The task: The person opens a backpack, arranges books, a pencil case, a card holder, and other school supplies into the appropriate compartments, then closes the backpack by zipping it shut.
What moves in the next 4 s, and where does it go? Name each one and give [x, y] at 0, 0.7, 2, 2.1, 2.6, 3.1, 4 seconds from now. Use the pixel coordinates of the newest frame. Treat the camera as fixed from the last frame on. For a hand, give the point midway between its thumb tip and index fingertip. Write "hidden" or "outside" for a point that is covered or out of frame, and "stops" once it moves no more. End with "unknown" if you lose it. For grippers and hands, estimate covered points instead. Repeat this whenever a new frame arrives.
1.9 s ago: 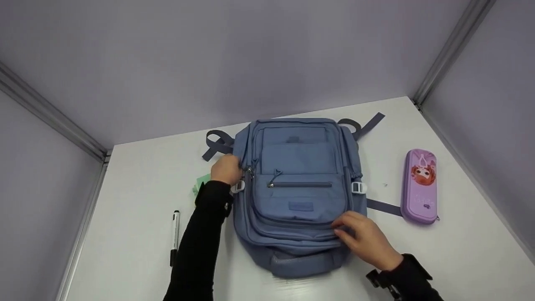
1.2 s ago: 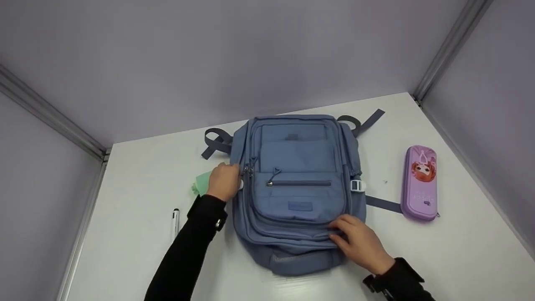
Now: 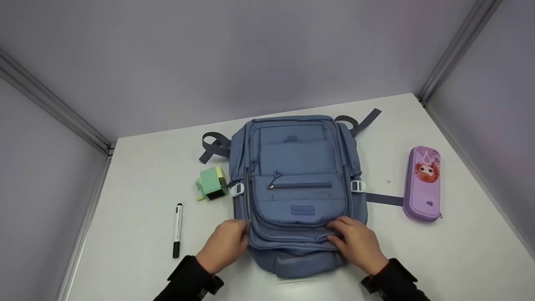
left hand: [245, 234] [304, 253] [280, 239] [280, 240] [273, 235] [273, 233] unknown
right hand: [328, 231] [327, 230] [312, 250] [313, 250] [327, 244] [367, 230] unknown

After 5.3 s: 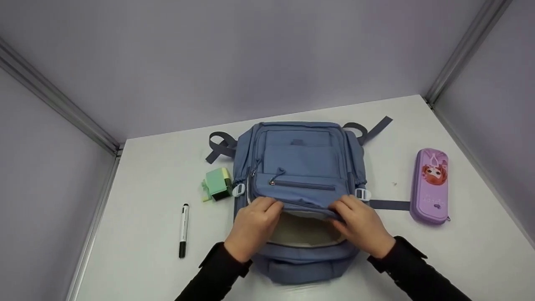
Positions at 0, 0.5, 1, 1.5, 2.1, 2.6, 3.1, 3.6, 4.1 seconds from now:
green pencil sharpener: [217, 184] [217, 184] [217, 184] [219, 185] [233, 221] [276, 211] [284, 203] [286, 210] [286, 210]
left hand: [280, 205] [264, 201] [218, 174] [217, 184] [235, 215] [276, 202] [279, 199] [270, 197] [269, 198]
right hand: [331, 211] [334, 199] [337, 193] [337, 193] [339, 188] [341, 186] [342, 186] [341, 191] [374, 184]

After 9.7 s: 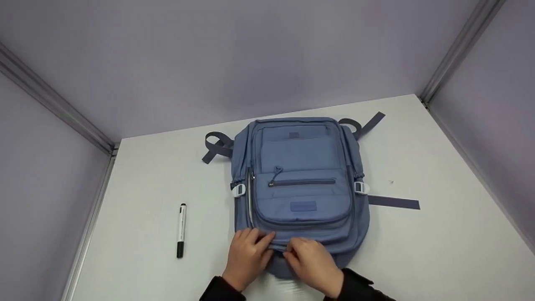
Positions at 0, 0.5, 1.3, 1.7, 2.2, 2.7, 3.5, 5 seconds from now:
left hand: [276, 238] [300, 244] [286, 249] [251, 236] [245, 220] [235, 201] [236, 159] [248, 173]
right hand: [287, 253] [302, 251] [318, 241] [318, 239] [319, 238] [319, 239] [319, 240] [317, 245]

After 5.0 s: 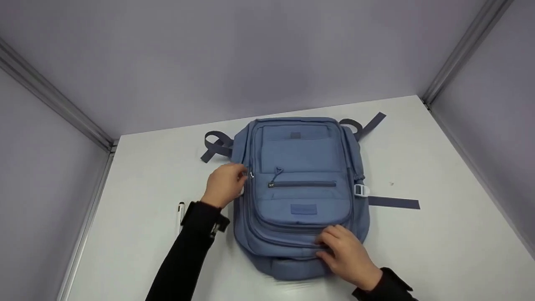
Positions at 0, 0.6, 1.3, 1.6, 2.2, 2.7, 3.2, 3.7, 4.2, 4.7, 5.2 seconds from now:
left hand: [248, 174] [250, 160] [249, 169] [244, 174] [248, 216] [284, 243] [310, 249] [282, 225] stops
right hand: [316, 247] [315, 247] [316, 246] [315, 246] [315, 243] [316, 245] [317, 245] [304, 243] [325, 239] [364, 221] [365, 185]

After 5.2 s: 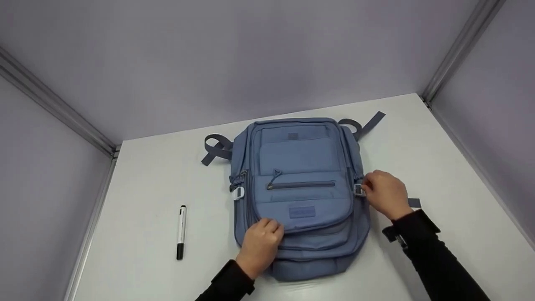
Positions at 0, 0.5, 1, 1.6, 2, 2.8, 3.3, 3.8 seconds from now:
white marker with black cap: [181, 232] [181, 232] [181, 232] [181, 232] [181, 232] [183, 238] [279, 236] hidden
left hand: [280, 225] [281, 226] [281, 221] [281, 226] [215, 216] [185, 246] [256, 218] unknown
right hand: [364, 185] [361, 171] [335, 210] [330, 218] [336, 198] [345, 152] [345, 154] unknown

